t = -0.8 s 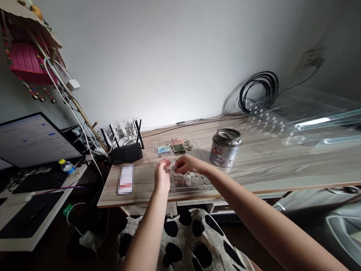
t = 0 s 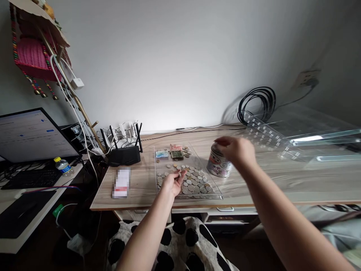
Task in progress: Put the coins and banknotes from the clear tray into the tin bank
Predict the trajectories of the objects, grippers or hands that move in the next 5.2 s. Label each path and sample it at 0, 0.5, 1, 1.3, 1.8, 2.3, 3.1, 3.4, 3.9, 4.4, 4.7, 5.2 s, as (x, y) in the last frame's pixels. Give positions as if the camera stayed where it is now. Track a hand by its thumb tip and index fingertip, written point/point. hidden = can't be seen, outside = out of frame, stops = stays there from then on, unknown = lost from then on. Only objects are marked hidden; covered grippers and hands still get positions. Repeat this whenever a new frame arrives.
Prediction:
left hand: (179, 174)/(179, 169) (175, 171)/(177, 168) (176, 171)/(178, 169) (175, 170)/(178, 168) (174, 170)/(178, 168) (171, 167)/(178, 168) (178, 172)/(181, 169) (176, 171)/(181, 168) (174, 168)/(182, 169) (173, 168)/(179, 167) (166, 168)/(171, 165) (164, 168)/(166, 165)
right hand: (212, 147)/(210, 145) (222, 143)/(219, 143) (186, 168)/(185, 169) (226, 143)/(227, 145) (225, 143)/(226, 143) (177, 179)/(176, 180) (226, 143)/(228, 144) (223, 144)/(226, 144) (188, 169)/(186, 170) (218, 144)/(218, 144) (184, 185)/(179, 172) (181, 187)/(177, 182)

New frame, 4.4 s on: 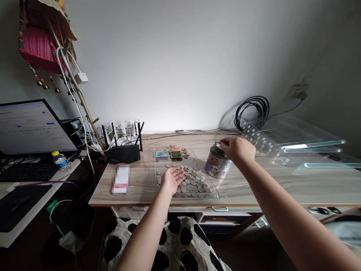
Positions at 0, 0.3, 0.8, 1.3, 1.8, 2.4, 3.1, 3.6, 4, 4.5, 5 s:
handful of coins: hidden hidden hidden (169, 177) (171, 176) (175, 174) (178, 174) (178, 176) (179, 176) hidden hidden
left hand: (173, 168)/(179, 167) (167, 167)/(171, 165) (165, 167)/(167, 164) (165, 167)/(167, 165) (168, 168)/(171, 166) (177, 171)/(178, 167) (181, 170)/(180, 169) (180, 170)/(180, 169) (182, 171)/(181, 170) (179, 170)/(181, 169) (198, 184)/(195, 178)
right hand: (218, 147)/(217, 147) (183, 185)/(179, 172) (180, 186)/(176, 182) (177, 190)/(176, 188) (180, 181)/(178, 181) (224, 147)/(226, 148) (182, 170)/(182, 174) (226, 147)/(227, 148) (185, 170)/(184, 173) (225, 146)/(227, 147) (203, 172)/(200, 167)

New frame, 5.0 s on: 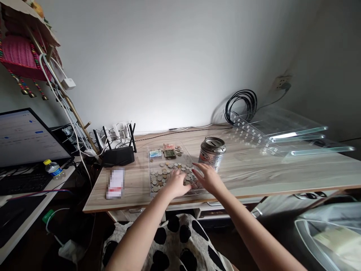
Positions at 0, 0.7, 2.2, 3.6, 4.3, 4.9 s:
left hand: (190, 181)/(187, 176) (184, 195)/(183, 182) (175, 168)/(172, 170) (183, 173)/(178, 174) (177, 170)/(176, 170) (175, 169)/(177, 170)
right hand: (194, 169)/(192, 164) (199, 175)/(192, 168) (174, 172)/(173, 175) (178, 170)/(178, 173) (213, 143)/(214, 143) (208, 145)/(208, 144)

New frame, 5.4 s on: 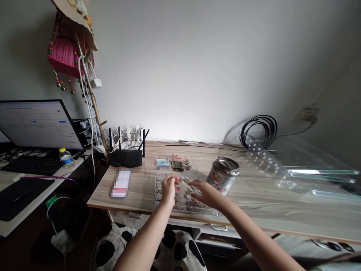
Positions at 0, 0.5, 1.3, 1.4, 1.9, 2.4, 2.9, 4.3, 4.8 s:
left hand: (175, 178)/(178, 178) (156, 169)/(160, 168) (160, 174)/(162, 173) (162, 175)/(165, 174) (166, 177)/(167, 180) (167, 180)/(166, 179) (167, 179)/(168, 178) (170, 179)/(170, 178) (172, 178)/(170, 179)
right hand: (193, 190)/(188, 181) (166, 203)/(161, 187) (170, 199)/(170, 200) (171, 191)/(171, 191) (195, 204)/(191, 192) (197, 204)/(194, 197) (193, 204)/(195, 200) (186, 195)/(185, 193) (184, 189)/(183, 188)

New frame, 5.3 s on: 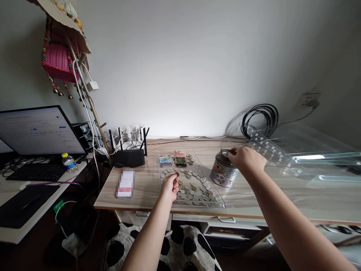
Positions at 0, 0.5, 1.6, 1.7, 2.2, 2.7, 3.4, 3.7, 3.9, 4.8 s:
handful of coins: (175, 181) (181, 185) (180, 186) (179, 186) (178, 184) (179, 184) (176, 185) (176, 186) hidden hidden
left hand: (178, 174)/(178, 176) (184, 179)/(185, 179) (181, 181)/(185, 178) (181, 181)/(184, 177) (175, 173)/(182, 175) (175, 173)/(184, 176) (173, 172)/(181, 174) (172, 173)/(181, 173) (170, 172)/(180, 172) (176, 174)/(180, 173)
right hand: (227, 153)/(228, 153) (188, 179)/(185, 180) (219, 155)/(218, 155) (231, 152)/(232, 152) (189, 178)/(185, 177) (186, 182)/(184, 181) (230, 154)/(231, 157) (214, 156)/(212, 157) (175, 188)/(174, 189) (224, 151)/(223, 151)

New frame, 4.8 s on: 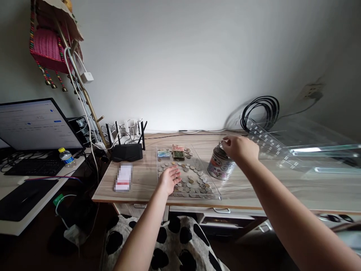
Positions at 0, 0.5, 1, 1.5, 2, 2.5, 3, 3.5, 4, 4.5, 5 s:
left hand: (173, 168)/(177, 166) (171, 169)/(174, 166) (176, 169)/(179, 167) (179, 191)/(178, 180) (177, 192)/(178, 188) (177, 192)/(179, 191) (182, 193)/(183, 193) (183, 169)/(184, 167) (178, 169)/(180, 168) (181, 170)/(181, 169) (184, 167)/(185, 172)

